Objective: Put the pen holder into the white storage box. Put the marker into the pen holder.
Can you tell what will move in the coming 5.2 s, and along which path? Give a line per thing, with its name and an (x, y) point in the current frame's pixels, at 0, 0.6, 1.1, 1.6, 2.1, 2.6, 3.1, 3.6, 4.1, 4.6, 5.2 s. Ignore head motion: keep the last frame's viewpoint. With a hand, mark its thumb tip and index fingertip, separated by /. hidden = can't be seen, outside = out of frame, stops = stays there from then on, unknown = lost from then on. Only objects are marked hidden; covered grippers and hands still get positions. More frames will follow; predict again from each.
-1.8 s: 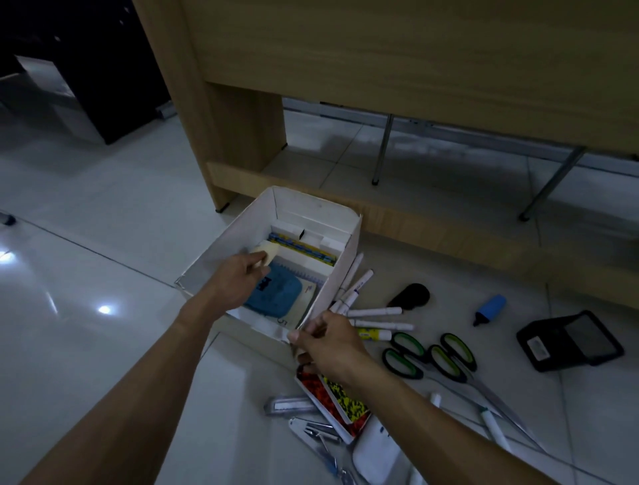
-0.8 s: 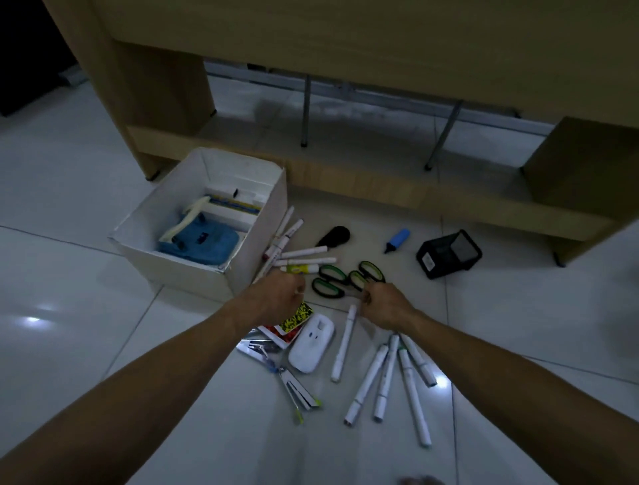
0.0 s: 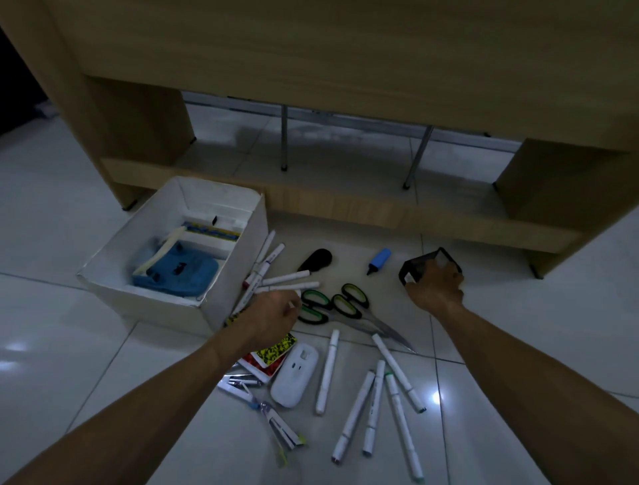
black mesh pen holder: (427, 267) (426, 272) (370, 260) (257, 219) (148, 195) (167, 178) (187, 200) (186, 211) (187, 211) (189, 210) (183, 211)
left hand: (295, 305)/(299, 303) (327, 291)/(337, 292) (307, 288)/(311, 281) (259, 240)/(233, 188) (169, 208)/(129, 196) (179, 183)/(149, 167) (193, 212)/(166, 200) (187, 220)/(165, 212) (188, 221)/(165, 213) (180, 215)/(171, 205) (194, 228)/(188, 231)
right hand: (407, 282)/(431, 262) (422, 274)/(456, 253) (382, 252)/(381, 251) (253, 234)/(244, 226) (225, 264)/(232, 241) (208, 277)/(213, 260) (209, 276)/(213, 261) (209, 275)/(213, 261) (209, 277)/(212, 262) (209, 279)/(214, 264) (232, 278)/(223, 251)

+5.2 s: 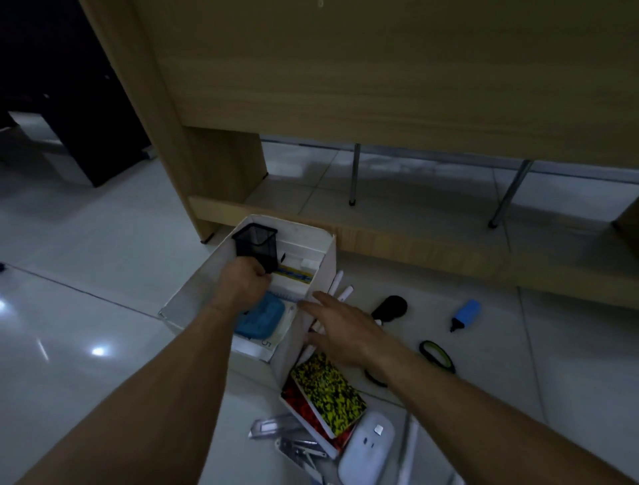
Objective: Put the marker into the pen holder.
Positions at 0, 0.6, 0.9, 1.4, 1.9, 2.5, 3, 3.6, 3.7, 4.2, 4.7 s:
white marker: (408, 450) (408, 450) (414, 455) (358, 348) (358, 350) (357, 344) (353, 344) (372, 322) (359, 316) (332, 320) (347, 322)
white marker: (495, 458) (495, 458) (495, 458) (495, 458) (486, 456) (504, 465) (487, 426) (393, 310) (396, 305) (348, 334) (361, 339)
white marker: outside outside outside outside outside outside outside (422, 365) (401, 355) (356, 349) (378, 361)
left hand: (267, 272)/(261, 274) (348, 357)/(342, 365) (350, 375)/(346, 383) (375, 344)/(389, 358) (370, 359)/(374, 363) (370, 353)/(371, 352) (363, 356)/(364, 354) (392, 325)/(398, 327) (379, 325)/(388, 326) (359, 333)/(356, 332) (373, 340)/(380, 335)
right hand: (304, 332)/(295, 300) (404, 450)/(403, 420) (410, 476)/(414, 458) (368, 359)/(365, 357) (496, 458)/(510, 447) (492, 479)/outside (473, 443)/(507, 457) (396, 301)/(394, 314) (406, 302)/(398, 309) (401, 364)/(413, 377) (445, 422)/(446, 403)

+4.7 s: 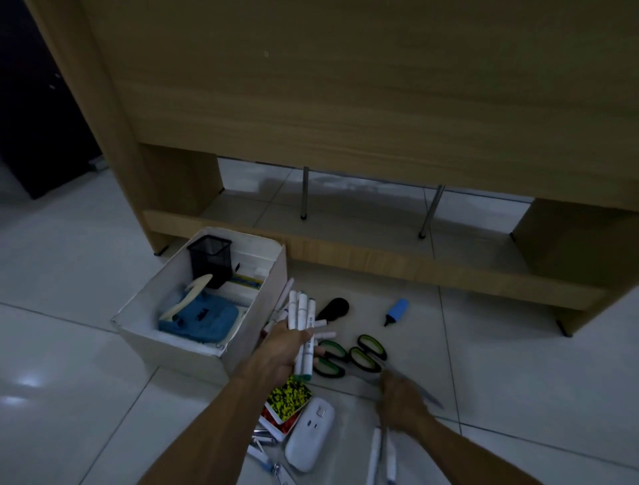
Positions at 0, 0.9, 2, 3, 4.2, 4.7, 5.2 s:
white marker: (293, 320) (294, 327) (295, 322) (280, 307) (267, 331) (272, 336) (274, 338)
white marker: (390, 452) (315, 358) hidden hidden hidden hidden hidden
white marker: (374, 456) (374, 456) (314, 354) hidden hidden hidden hidden
white marker: (313, 337) (313, 337) (313, 337) (313, 337) (313, 337) (303, 341) (315, 310)
left hand: (313, 332)/(318, 328) (322, 346)/(316, 338) (322, 326)/(315, 319) (299, 313)/(290, 288) (279, 341)/(271, 327) (285, 346)/(276, 334) (286, 337)/(281, 333)
right hand: (375, 399)/(377, 385) (353, 375)/(359, 377) (318, 325)/(312, 322) (295, 322)/(281, 327) (318, 343)/(312, 325) (322, 347)/(322, 342) (322, 327)/(324, 320)

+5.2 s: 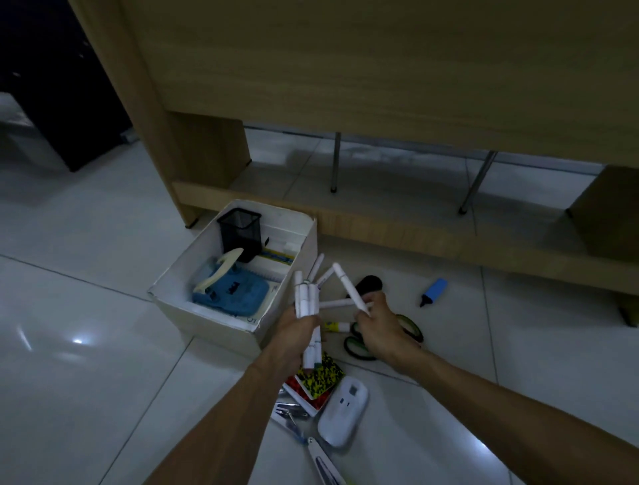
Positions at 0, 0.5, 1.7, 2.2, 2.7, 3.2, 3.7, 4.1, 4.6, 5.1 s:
white marker: (307, 315) (289, 293) (258, 278) (264, 277) (266, 276) (267, 277) (273, 274) (271, 271) (276, 265) (250, 274)
white marker: (350, 289) (295, 295) hidden hidden hidden hidden hidden hidden hidden hidden
white marker: (337, 303) (337, 303) (322, 304) (342, 282) (320, 282) (333, 287) (326, 283) (318, 267) (285, 253) hidden
white marker: (324, 277) (324, 277) (324, 277) (324, 277) (325, 278) (328, 297) (322, 298) (324, 262) hidden hidden
white marker: hidden hidden (288, 291) (288, 291) (288, 291) (288, 291) (288, 291) (288, 291) (296, 293) (302, 295)
left hand: (319, 315)/(314, 310) (309, 289)/(310, 289) (275, 274)/(277, 274) (279, 278)/(276, 270) (282, 281)/(278, 269) (283, 282)/(276, 266) (284, 280)/(282, 270) (289, 272)/(281, 268) (303, 263)/(304, 270) (268, 263)/(272, 270)
right hand: (357, 306)/(359, 299) (305, 330)/(314, 312) (338, 315)/(330, 296) (346, 300)/(352, 299) (310, 293)/(321, 305) (321, 298)/(333, 294) (313, 295)/(327, 306) (319, 273)/(318, 280) (284, 290)/(291, 269) (288, 284)/(294, 269)

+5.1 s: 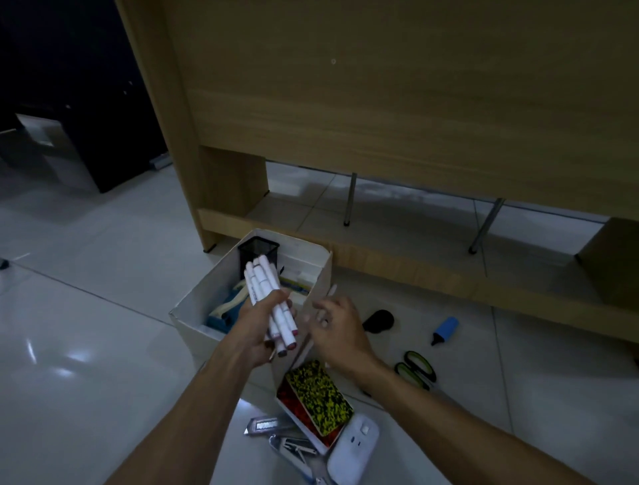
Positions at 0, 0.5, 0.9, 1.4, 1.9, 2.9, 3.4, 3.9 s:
white marker: (270, 303) (279, 313) (279, 315) (272, 312) (270, 314) (277, 308) (311, 279) (323, 269)
white marker: (316, 326) (319, 327) (328, 329) (334, 333) (346, 338) (326, 295) hidden hidden
white marker: (322, 303) (322, 303) (322, 303) (326, 305) (338, 313) (311, 280) (339, 268) hidden
left hand: (288, 293)/(291, 300) (296, 304)/(292, 301) (297, 304)/(295, 305) (290, 302)/(290, 302) (288, 303)/(289, 305) (297, 294)/(292, 287) (331, 278)/(353, 279) (348, 266)/(363, 270)
right hand: (307, 315)/(311, 301) (305, 351)/(308, 339) (320, 317)/(329, 316) (317, 322)/(336, 315) (327, 329)/(345, 327) (318, 288)/(319, 267) (324, 292)/(324, 278) (348, 271)/(340, 265)

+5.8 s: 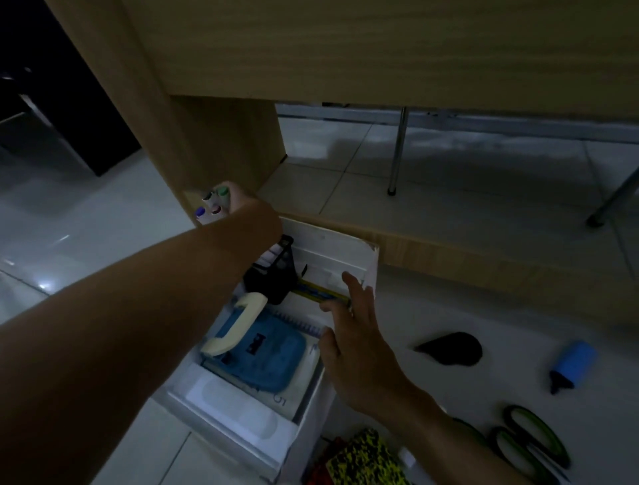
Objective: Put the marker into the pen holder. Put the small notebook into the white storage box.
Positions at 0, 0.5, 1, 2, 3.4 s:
small yellow and black patterned notebook: (365, 462) (365, 462) (365, 462) (389, 480) (390, 390)
right hand: (323, 321)/(315, 298) (325, 323)/(315, 304) (322, 323)/(319, 302) outside (415, 463)/(421, 457)

